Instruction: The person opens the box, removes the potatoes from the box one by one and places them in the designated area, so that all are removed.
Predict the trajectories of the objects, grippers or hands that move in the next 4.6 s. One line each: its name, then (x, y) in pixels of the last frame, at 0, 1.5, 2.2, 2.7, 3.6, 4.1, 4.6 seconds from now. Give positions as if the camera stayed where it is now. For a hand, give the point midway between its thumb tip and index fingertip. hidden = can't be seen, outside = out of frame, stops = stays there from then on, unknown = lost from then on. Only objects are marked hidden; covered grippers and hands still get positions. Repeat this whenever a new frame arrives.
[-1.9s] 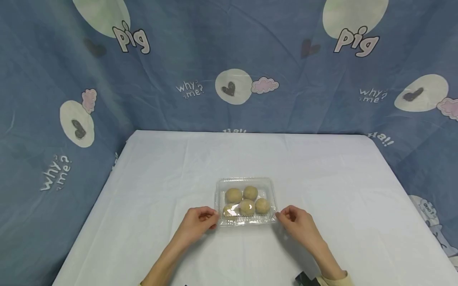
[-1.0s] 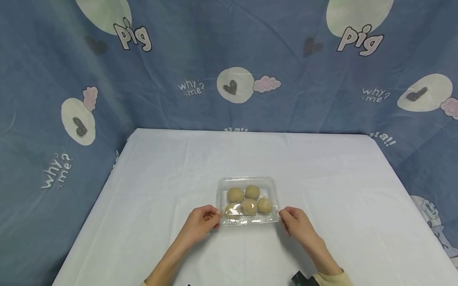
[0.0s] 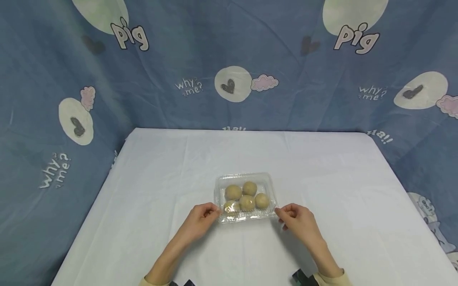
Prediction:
left hand: (214, 213) (218, 210) (219, 211) (217, 209) (210, 182) (210, 171) (211, 171)
right hand: (270, 212) (263, 203) (261, 201) (263, 197) (264, 181) (265, 170) (264, 175)

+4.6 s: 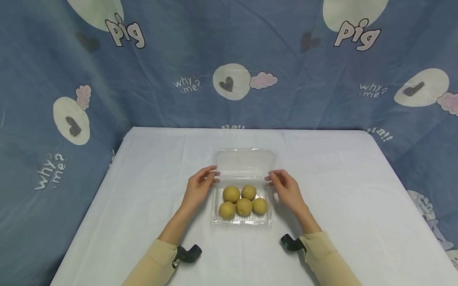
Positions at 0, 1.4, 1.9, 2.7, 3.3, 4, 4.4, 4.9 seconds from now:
small round yellow potato: (260, 207) (260, 207) (260, 207) (260, 207) (260, 207) (256, 216) (257, 215) (258, 211)
left hand: (209, 170) (210, 179) (207, 182) (206, 198) (208, 205) stops
right hand: (263, 174) (259, 177) (263, 179) (262, 195) (251, 204) stops

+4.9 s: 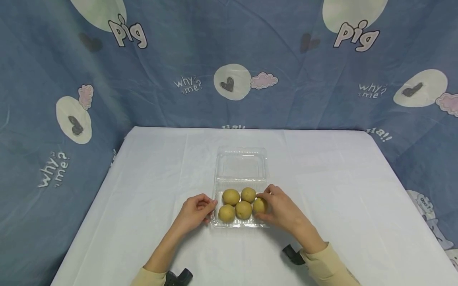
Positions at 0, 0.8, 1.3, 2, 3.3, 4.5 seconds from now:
small round yellow potato: (259, 206) (261, 197) (262, 196) (263, 195) (266, 192) (284, 184)
right hand: (250, 206) (249, 198) (252, 195) (253, 192) (259, 188) (277, 178)

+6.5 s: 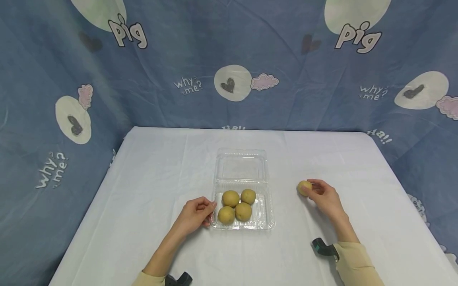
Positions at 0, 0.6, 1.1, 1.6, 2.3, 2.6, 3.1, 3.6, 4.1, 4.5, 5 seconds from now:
right hand: (298, 183) (302, 180) (304, 180) (309, 184) (281, 195) (270, 196) (244, 205) (238, 208) (236, 208) stops

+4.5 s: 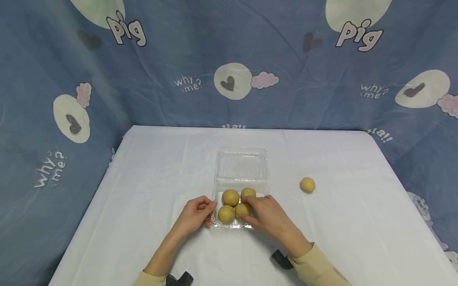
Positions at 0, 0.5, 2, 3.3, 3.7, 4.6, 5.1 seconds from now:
small round yellow potato: (243, 211) (242, 212) (246, 209) (248, 204) (251, 203) (259, 200) (268, 197)
right hand: (235, 209) (233, 210) (236, 209) (239, 203) (243, 202) (250, 199) (259, 196)

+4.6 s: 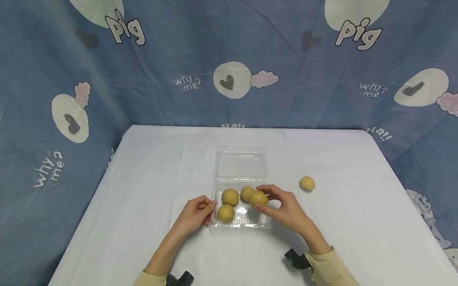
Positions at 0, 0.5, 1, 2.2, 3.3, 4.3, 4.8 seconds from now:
small round yellow potato: (259, 199) (267, 196) (274, 197) (285, 202) (300, 203) (308, 200) (310, 200)
right hand: (250, 198) (259, 195) (266, 196) (277, 200) (292, 201) (301, 197) (303, 196)

